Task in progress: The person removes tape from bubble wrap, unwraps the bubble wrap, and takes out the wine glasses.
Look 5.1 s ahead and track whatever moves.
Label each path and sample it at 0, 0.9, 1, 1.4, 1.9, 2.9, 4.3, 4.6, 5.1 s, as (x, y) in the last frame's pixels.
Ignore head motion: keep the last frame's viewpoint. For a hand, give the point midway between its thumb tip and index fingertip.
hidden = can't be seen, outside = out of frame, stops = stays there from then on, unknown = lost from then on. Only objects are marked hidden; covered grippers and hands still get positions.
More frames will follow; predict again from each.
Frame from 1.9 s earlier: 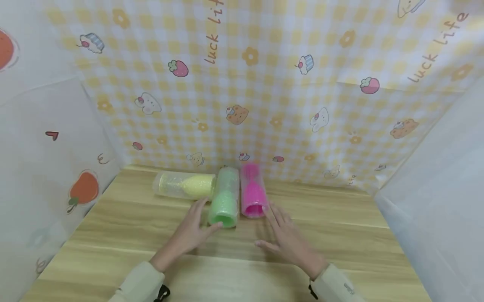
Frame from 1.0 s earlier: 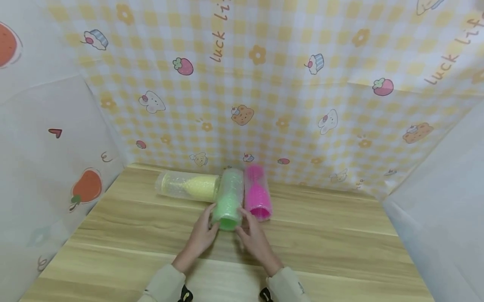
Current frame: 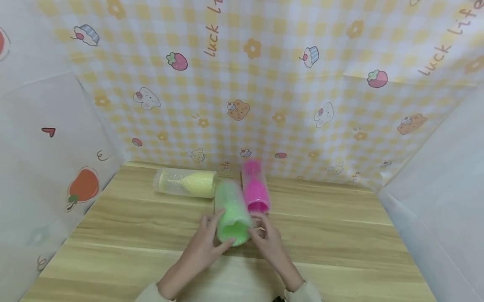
green plastic wine glass: (233, 218) (240, 248) (239, 251) (237, 260) (240, 263) (249, 266) (236, 264) (237, 265) (243, 266)
clear bubble wrap sheet: (231, 212) (238, 259) (238, 262) (236, 273) (238, 276) (246, 278) (234, 275) (235, 276) (242, 277)
left hand: (227, 225) (228, 239) (225, 242) (222, 243) (238, 247) (253, 249) (236, 244) (239, 243) (249, 240)
right hand: (245, 224) (258, 237) (254, 244) (247, 253) (250, 255) (253, 259) unknown

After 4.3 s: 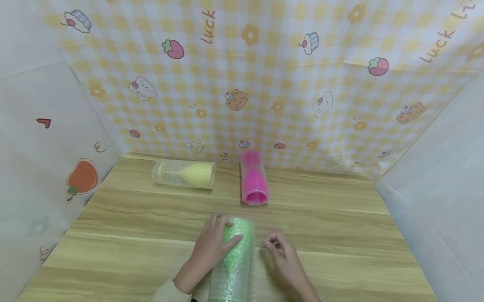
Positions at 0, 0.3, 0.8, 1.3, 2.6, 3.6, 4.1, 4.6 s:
green plastic wine glass: (235, 253) (236, 254) (242, 255) (240, 257) (249, 257) stops
clear bubble wrap sheet: (233, 264) (234, 265) (241, 266) (239, 267) (272, 266) (271, 264) (269, 259) (269, 259)
left hand: (235, 234) (238, 233) (248, 231) (247, 231) (242, 232) (244, 231) (244, 232) (247, 239)

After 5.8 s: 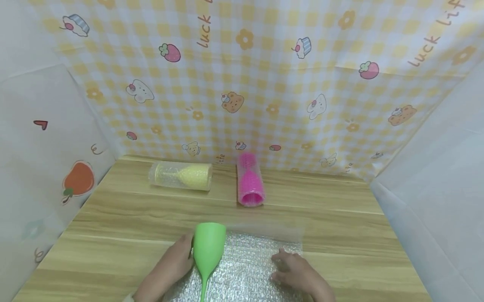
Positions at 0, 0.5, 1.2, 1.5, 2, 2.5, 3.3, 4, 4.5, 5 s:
green plastic wine glass: (208, 256) (209, 257) (211, 254) (211, 254) (211, 254) (211, 254) (211, 254) (211, 253) (251, 225) (286, 195)
clear bubble wrap sheet: (242, 264) (241, 265) (241, 259) (239, 258) (239, 257) (238, 257) (235, 255) stops
left hand: (191, 244) (197, 246) (198, 237) stops
right hand: (268, 270) (266, 260) (264, 248) (268, 241) (270, 243) (270, 247) (234, 268) (206, 294) (241, 255) (272, 219)

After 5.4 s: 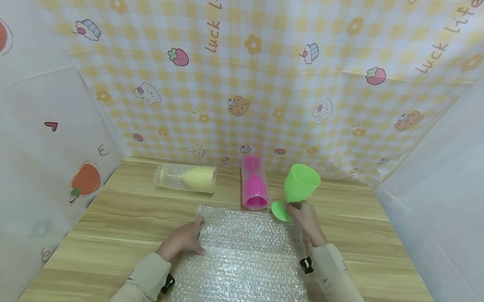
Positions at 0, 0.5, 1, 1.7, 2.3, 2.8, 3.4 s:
green plastic wine glass: (297, 190) (290, 190) (287, 186) (285, 174) (285, 173) stops
right hand: (284, 206) (281, 205) (276, 214) (273, 204) (273, 202) (271, 201) (284, 220)

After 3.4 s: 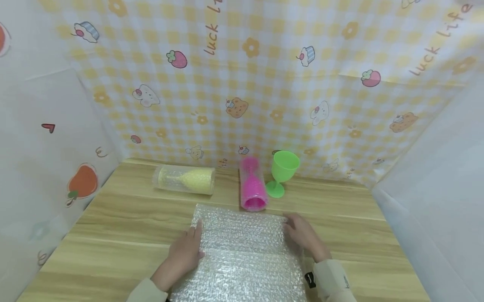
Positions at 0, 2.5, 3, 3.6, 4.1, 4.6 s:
clear bubble wrap sheet: (240, 258) (324, 269) (339, 265) (345, 252) (346, 238) (348, 237)
left hand: (198, 240) outside (301, 275) (309, 274) (310, 272) (310, 270)

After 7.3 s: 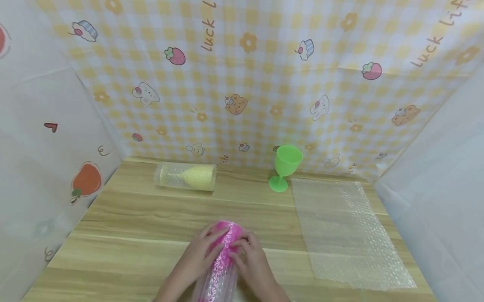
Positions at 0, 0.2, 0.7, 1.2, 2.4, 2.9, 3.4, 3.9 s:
right hand: (225, 253) (225, 254) (228, 255) (229, 254) (246, 255) (238, 255) (234, 256) (241, 254)

